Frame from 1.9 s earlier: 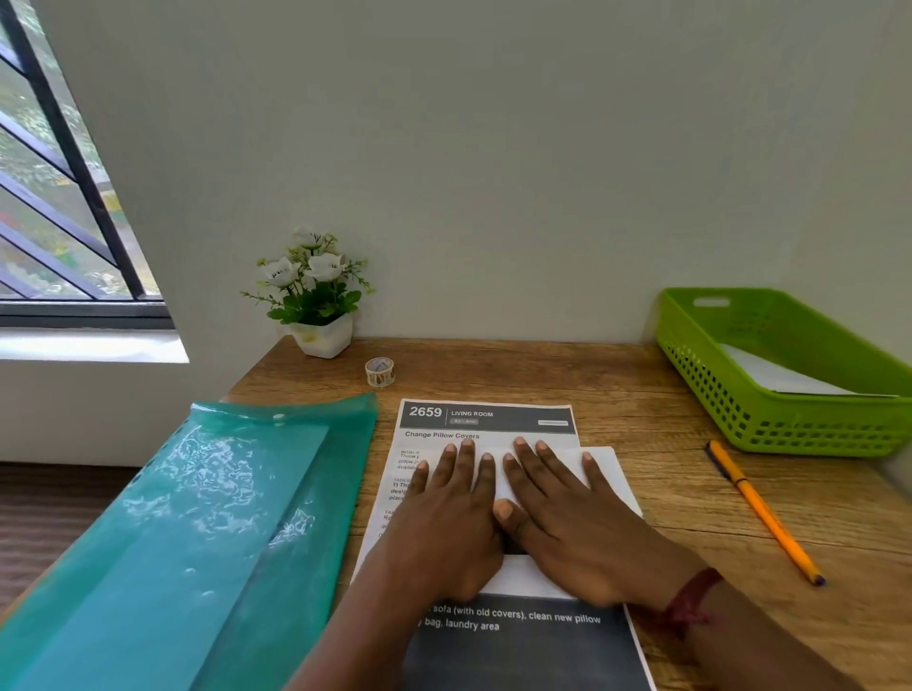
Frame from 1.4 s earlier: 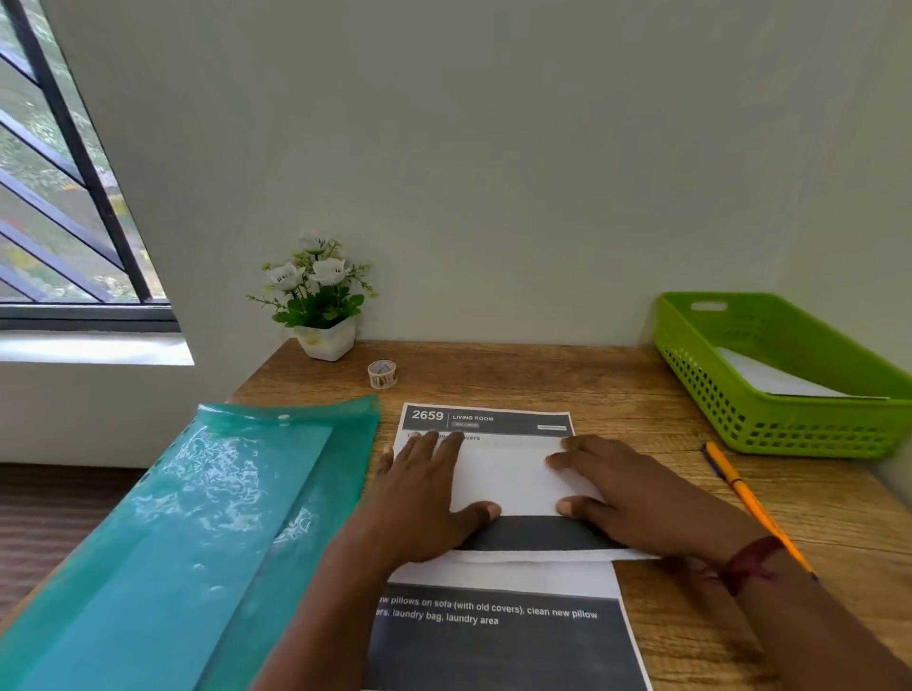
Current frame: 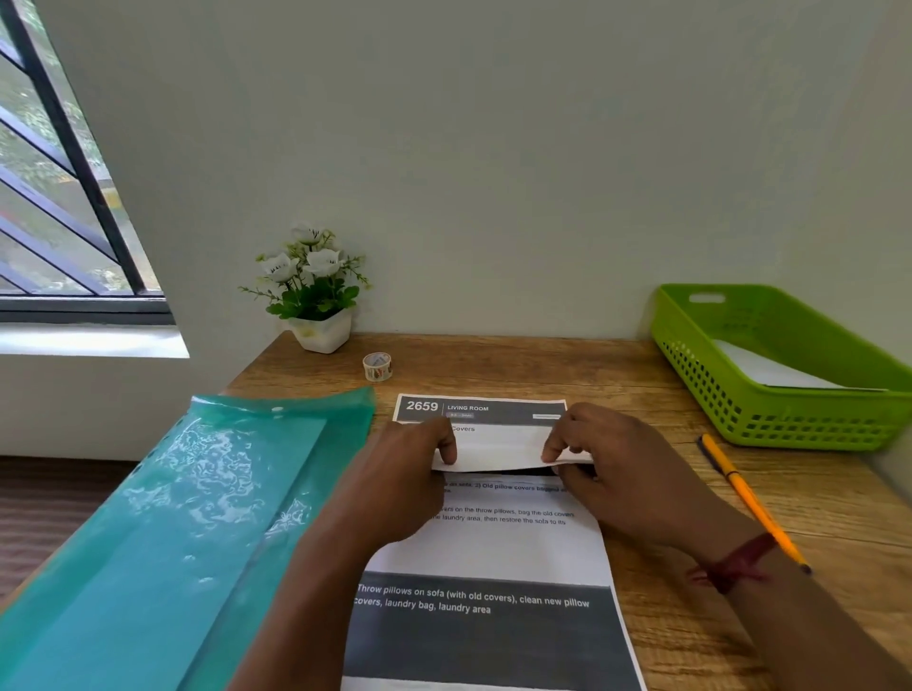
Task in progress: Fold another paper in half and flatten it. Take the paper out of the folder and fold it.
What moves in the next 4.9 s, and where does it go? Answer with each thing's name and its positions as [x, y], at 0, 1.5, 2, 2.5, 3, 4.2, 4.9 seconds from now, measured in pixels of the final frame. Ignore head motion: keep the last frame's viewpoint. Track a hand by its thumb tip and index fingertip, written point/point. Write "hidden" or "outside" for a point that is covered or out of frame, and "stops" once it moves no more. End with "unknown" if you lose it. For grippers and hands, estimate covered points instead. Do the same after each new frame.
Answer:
folded white printed sheet: [502, 450] [505, 467] [446, 486] stops
white envelope with yellow flap strip: [188, 539] [188, 539] [188, 539] [188, 539] [188, 539] [188, 539] [205, 510]
teal plastic folder: [209, 541] [209, 541] [209, 541] [222, 535] [242, 526] [231, 522] [222, 523]
left hand: [432, 474]/[455, 455] [488, 493]/[460, 432] [276, 444]/[253, 390] [147, 513]/[117, 470] [114, 496]/[97, 460] [47, 484]/[104, 462] [58, 489]/[103, 502]
right hand: [564, 467]/[545, 460] [517, 486]/[538, 426] [316, 433]/[333, 388] [315, 392]/[326, 399] [329, 396]/[328, 373] [298, 405]/[281, 349] [277, 398]/[282, 392]

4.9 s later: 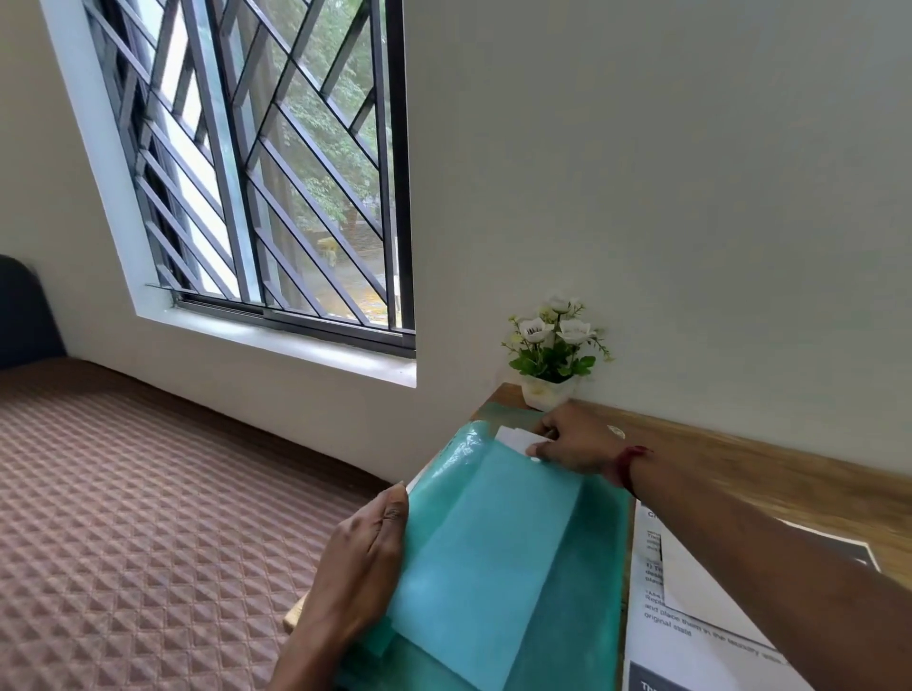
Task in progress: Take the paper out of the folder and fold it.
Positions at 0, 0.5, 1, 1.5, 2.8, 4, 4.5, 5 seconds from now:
white envelope with yellow flap strip: [496, 541] [501, 533] [488, 534] [490, 537] [497, 545] [494, 530] [498, 512] [551, 433]
left hand: [402, 486]/[428, 508] [401, 481]/[428, 504] [399, 482]/[420, 501] [397, 484]/[422, 499] [400, 483]/[420, 504] [400, 487]/[424, 501] [402, 485]/[417, 507] [427, 501]/[427, 473]
right hand: [527, 449]/[528, 444] [530, 469]/[533, 444] [517, 444]/[528, 449] [523, 445]/[530, 446] [539, 474]/[530, 463] [525, 473]/[519, 423] [523, 412]/[535, 414] [581, 315]/[578, 311]

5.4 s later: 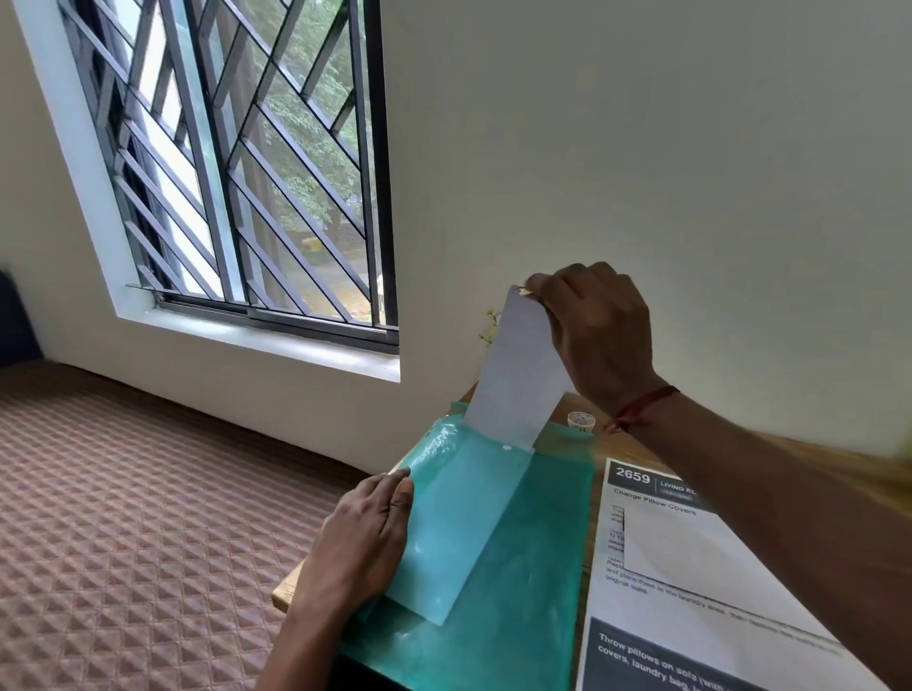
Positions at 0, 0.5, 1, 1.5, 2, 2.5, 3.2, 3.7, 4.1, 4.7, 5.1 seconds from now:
folded white printed sheet: [720, 563] [720, 563] [720, 563] [720, 563] [720, 563] [720, 563] [720, 563] [720, 563] [720, 563] [720, 563] [830, 539]
white envelope with yellow flap strip: [510, 396] [506, 352] [656, 402] [708, 483] [670, 469] [671, 510] [692, 466] [709, 456] [736, 459] [634, 420] [612, 449]
teal plastic folder: [473, 544] [468, 550] [470, 511] stops
left hand: [406, 481]/[409, 462] [417, 460]/[415, 444] [585, 427]/[534, 354] [755, 561]/[769, 409] [722, 532]/[727, 393] [715, 528]/[738, 449] [767, 549]/[748, 394] [778, 519]/[784, 403] [739, 499]/[759, 393] [600, 467]/[609, 388] [587, 476]/[592, 403]
right hand: [545, 282]/[539, 279] [593, 243]/[586, 234] [767, 339]/[776, 332] [867, 463]/[853, 460] [834, 490]/[850, 475] [817, 516]/[815, 497] [831, 497]/[806, 489] [835, 492]/[845, 507] [909, 472]/[880, 478] [837, 499]/[827, 521] [765, 584]/[747, 515]

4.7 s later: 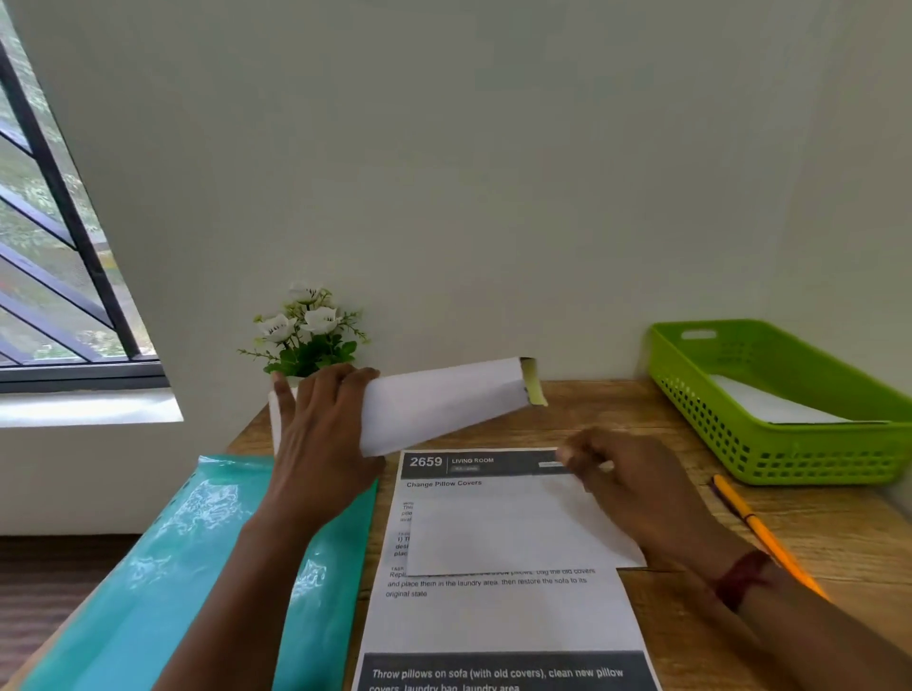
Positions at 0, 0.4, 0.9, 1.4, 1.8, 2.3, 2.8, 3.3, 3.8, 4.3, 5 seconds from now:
folded white printed sheet: [519, 524] [510, 523] [614, 470] [602, 463] [605, 470] [574, 452] [586, 413] hidden hidden hidden hidden
white envelope with yellow flap strip: [406, 410] [397, 444] [378, 443] [387, 445] [392, 452] [420, 452] [441, 442] [472, 445] [493, 487] [486, 547] [498, 576]
left hand: [382, 469]/[373, 383] [376, 481]/[369, 401] [361, 482]/[351, 397] [368, 487]/[363, 398] [379, 496]/[377, 396] [420, 501]/[405, 394] [439, 497]/[417, 393] [479, 502]/[444, 391] [466, 436]/[463, 422] [468, 422]/[478, 434] [468, 426]/[455, 441]
right hand: [565, 443]/[568, 461] [524, 542]/[515, 474] [627, 431]/[618, 427] [620, 419]/[605, 416] [612, 427]/[590, 424] [607, 408]/[594, 384] [615, 415]/[612, 412] [577, 430]/[580, 422] [585, 379]/[599, 354] [530, 406]/[520, 409] [511, 430]/[508, 420]

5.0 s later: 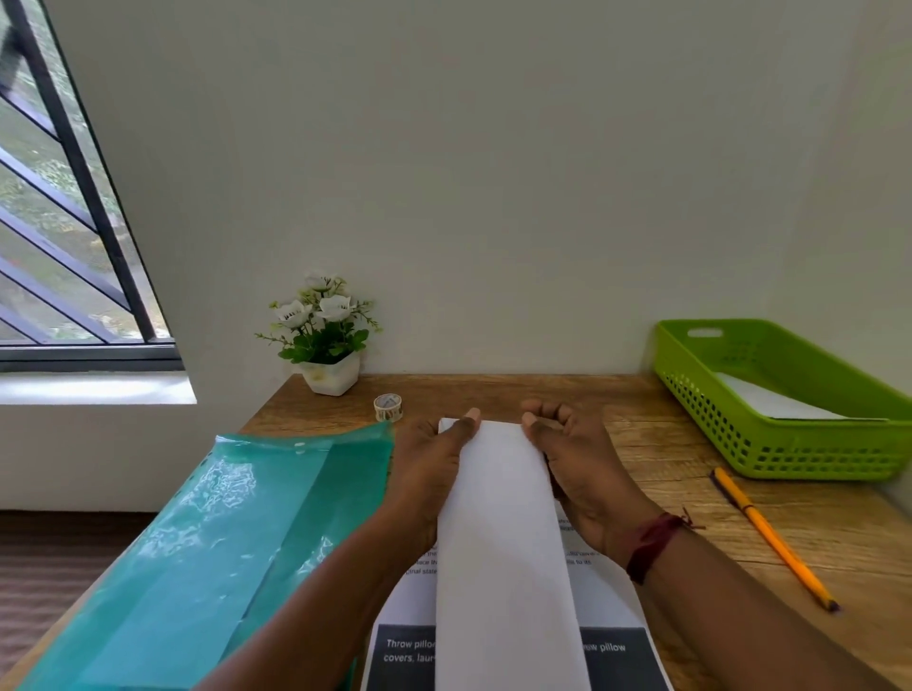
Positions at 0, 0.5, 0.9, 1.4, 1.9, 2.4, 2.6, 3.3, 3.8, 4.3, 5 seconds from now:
white envelope with yellow flap strip: [504, 556] [481, 523] [531, 421] [494, 477] [531, 498] [531, 494] [530, 495] [523, 502] stops
left hand: [479, 412]/[466, 427] [393, 389]/[384, 402] [418, 389]/[412, 392] [396, 475]/[422, 455] [505, 498]/[501, 447] [505, 513]/[494, 456] [505, 515]/[492, 459] [506, 514]/[485, 455] [504, 513]/[485, 455] [504, 513]/[485, 456] [390, 395]/[397, 390]
right hand: [520, 417]/[517, 407] [509, 562]/[499, 527] [596, 433]/[628, 460] [578, 492]/[550, 456] [524, 506]/[526, 451] [525, 516]/[519, 456] [519, 513]/[535, 455] [542, 507]/[571, 455] [540, 506]/[569, 453] [541, 505]/[571, 453] [550, 472]/[562, 440]

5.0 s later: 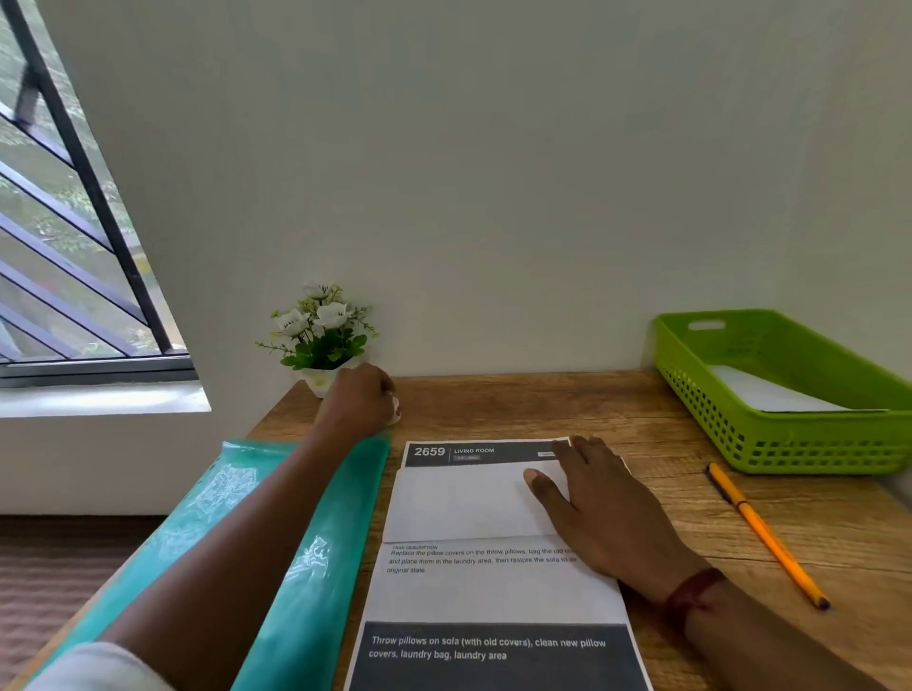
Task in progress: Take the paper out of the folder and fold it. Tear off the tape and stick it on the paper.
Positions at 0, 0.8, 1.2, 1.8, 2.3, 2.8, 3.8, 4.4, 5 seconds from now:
small patterned tape roll: [392, 409] [407, 398] [491, 398] [515, 426] [520, 436] stops
left hand: [384, 398]/[392, 393] [408, 405]/[403, 400] [493, 408]/[499, 410] [521, 444]/[535, 445] [532, 459]/[539, 451] [528, 458]/[533, 441] [527, 459]/[532, 438] [521, 461]/[522, 443] [522, 459]/[521, 444]
right hand: [534, 470]/[550, 438] [534, 465]/[540, 434] [532, 451]/[538, 406] [534, 441]/[530, 415] [539, 442]/[539, 424] [530, 444]/[539, 437] [532, 447]/[541, 438] [534, 445]/[540, 440] [531, 451]/[532, 457]

